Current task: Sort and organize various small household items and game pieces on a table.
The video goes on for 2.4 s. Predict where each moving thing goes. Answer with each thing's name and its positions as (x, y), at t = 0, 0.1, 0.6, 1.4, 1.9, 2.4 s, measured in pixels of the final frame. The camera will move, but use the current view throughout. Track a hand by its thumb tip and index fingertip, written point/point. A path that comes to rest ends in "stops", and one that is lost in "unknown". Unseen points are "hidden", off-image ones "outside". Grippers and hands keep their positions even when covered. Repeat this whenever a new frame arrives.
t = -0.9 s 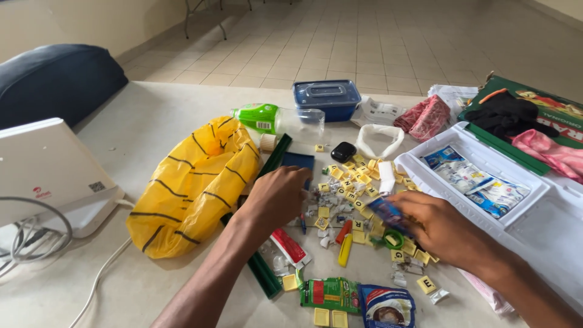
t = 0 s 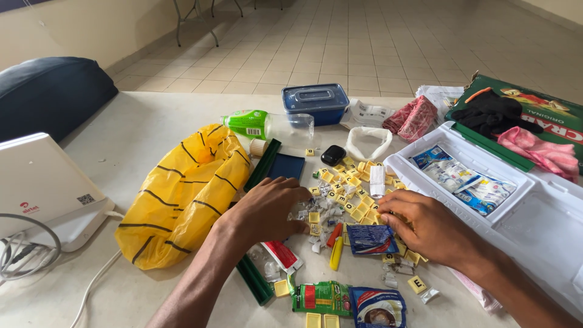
grey reflective rectangular sheet: hidden hidden (317, 205) (365, 191) (372, 184) (386, 171)
left hand: (306, 232)/(309, 198) (305, 232)/(312, 189) (303, 218)/(320, 168) (349, 220)/(373, 201) (348, 182)/(346, 164) (354, 187)/(355, 192)
right hand: (384, 218)/(381, 209) (385, 219)/(382, 211) (382, 220)/(381, 210) (394, 193)/(378, 187) (401, 188)/(402, 163) (400, 192)/(380, 180)

